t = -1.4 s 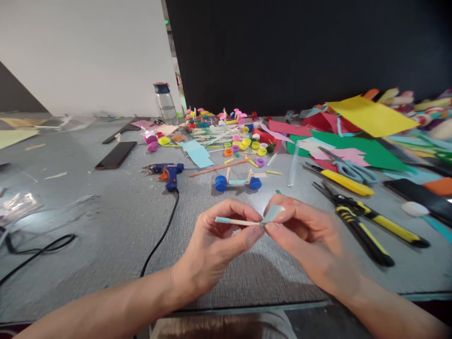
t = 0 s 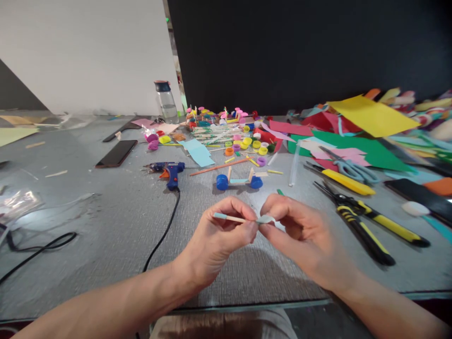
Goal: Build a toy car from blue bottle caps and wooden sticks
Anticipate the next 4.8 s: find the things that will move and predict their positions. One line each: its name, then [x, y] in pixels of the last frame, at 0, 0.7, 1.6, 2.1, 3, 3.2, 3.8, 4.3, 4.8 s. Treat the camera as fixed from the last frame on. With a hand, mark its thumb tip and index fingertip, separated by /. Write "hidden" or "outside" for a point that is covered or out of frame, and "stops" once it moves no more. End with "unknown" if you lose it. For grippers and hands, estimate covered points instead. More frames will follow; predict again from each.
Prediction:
left hand: [266, 224]/[254, 224] [273, 234]/[262, 232] [266, 229]/[260, 231] [267, 232]/[262, 231] [266, 231]/[262, 223] [265, 227]/[259, 229] [266, 227]/[258, 228] [265, 226]/[264, 221] [264, 224]/[263, 227]
right hand: [261, 225]/[272, 237] [264, 226]/[279, 236] [270, 231]/[277, 240] [269, 230]/[274, 236] [268, 223]/[275, 234] [267, 224]/[272, 236] [265, 226]/[268, 233] [266, 224]/[271, 237] [262, 226]/[267, 233]

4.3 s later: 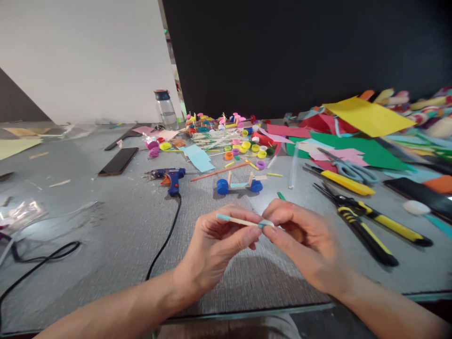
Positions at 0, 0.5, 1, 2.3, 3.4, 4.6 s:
wooden stick with light blue paper ends: [242, 221] [240, 220] [242, 219] [242, 219] [240, 216] [223, 217]
left hand: [265, 230]/[264, 226] [264, 229]/[263, 231] [265, 229]/[264, 230] [262, 229]/[264, 236] [259, 224]/[259, 236] [245, 228]/[242, 247]
right hand: [266, 228]/[273, 241] [263, 231]/[268, 237] [266, 226]/[272, 237] [267, 229]/[274, 241] [266, 226]/[273, 238] [270, 241]/[273, 248]

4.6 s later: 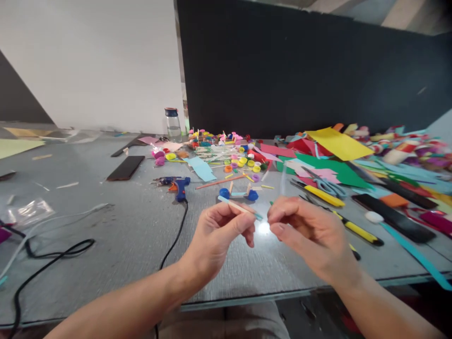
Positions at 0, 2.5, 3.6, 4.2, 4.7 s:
wooden stick with light blue paper ends: [240, 208] [216, 191] stops
light blue scissors: [323, 184] [335, 173] [247, 222] stops
left hand: [255, 214]/[253, 228] [231, 191]/[219, 210] [235, 191]/[216, 212] [232, 190]/[214, 211] [231, 190]/[217, 210]
right hand: [272, 223]/[273, 229] [332, 178]/[343, 185] [245, 244]/[249, 234] [249, 242]/[250, 234] [250, 242]/[252, 235]

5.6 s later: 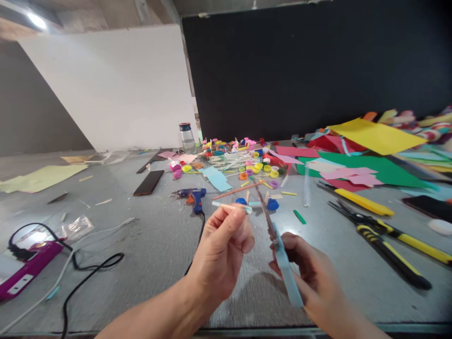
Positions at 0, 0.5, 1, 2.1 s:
wooden stick with light blue paper ends: [232, 207] [238, 209] [251, 214] [193, 239]
light blue scissors: [277, 243] [340, 182] [372, 184] hidden
left hand: [245, 208]/[234, 231] [254, 213]/[250, 225] [267, 221]/[261, 231] [214, 246]/[213, 250]
right hand: [276, 261]/[272, 256] [340, 193]/[342, 190] [379, 183]/[380, 179] [185, 195]/[188, 192]

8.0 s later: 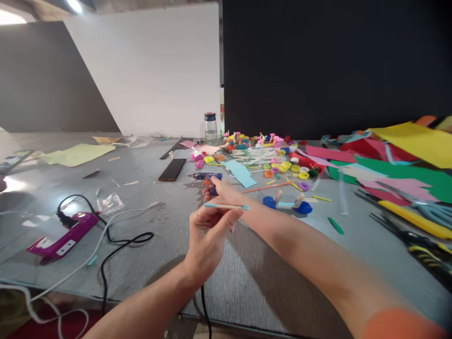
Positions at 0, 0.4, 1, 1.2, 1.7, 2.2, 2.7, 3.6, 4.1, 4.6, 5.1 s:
wooden stick with light blue paper ends: [227, 206] [227, 207] [242, 210] [243, 211] [245, 212] [245, 215] [238, 206] [288, 216] [281, 214] [281, 217] [282, 219]
small green paper strip: [335, 225] [335, 225] [335, 225] [335, 225] [335, 225] hidden hidden [323, 216] [322, 225] hidden hidden
left hand: [242, 208]/[243, 208] [243, 209]/[243, 210] [258, 215]/[258, 219] [259, 216]/[259, 221] [262, 217]/[261, 226] [261, 219]/[261, 223] [252, 212]/[249, 217] [305, 226]/[305, 232] [295, 222]/[296, 229] [294, 225]/[296, 232] [299, 226]/[295, 233]
right hand: [200, 182]/[201, 180] [209, 186]/[211, 181] [270, 220]/[262, 216] [272, 220]/[265, 218] [275, 221]/[265, 221] [298, 207]/[288, 202] [336, 221]/[321, 224] [330, 217]/[332, 219] [336, 226]/[335, 230] [321, 243]/[326, 254] [312, 228]/[306, 232]

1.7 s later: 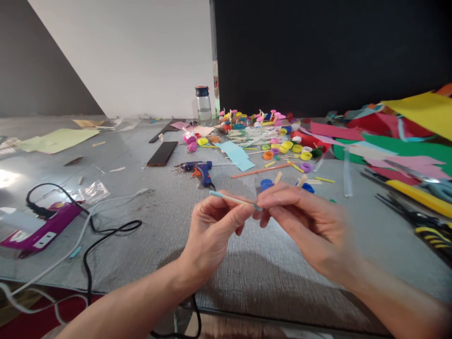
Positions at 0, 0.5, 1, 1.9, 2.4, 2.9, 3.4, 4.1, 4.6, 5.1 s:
wooden stick with light blue paper ends: [234, 200] [234, 203] [228, 192] [288, 202] [278, 199] [279, 203] [280, 205] [281, 207] [277, 205] [281, 209]
small green paper strip: [333, 202] hidden hidden [323, 198] [321, 208] hidden hidden [299, 219] [307, 235] [303, 220]
left hand: [254, 205]/[253, 215] [253, 207]/[254, 212] [244, 198]/[241, 204] [307, 213]/[307, 220] [294, 208]/[295, 215] [293, 212]/[295, 219] [299, 213]/[294, 220] [304, 217]/[297, 225] [299, 212]/[292, 221] [301, 216]/[295, 229]
right hand: [271, 208]/[258, 210] [300, 191]/[288, 185] [339, 204]/[321, 207] [330, 200]/[333, 201] [337, 208]/[335, 212] [321, 228]/[325, 239] [315, 214]/[307, 220] [319, 222]/[309, 227] [328, 233]/[318, 238] [328, 224]/[315, 229]

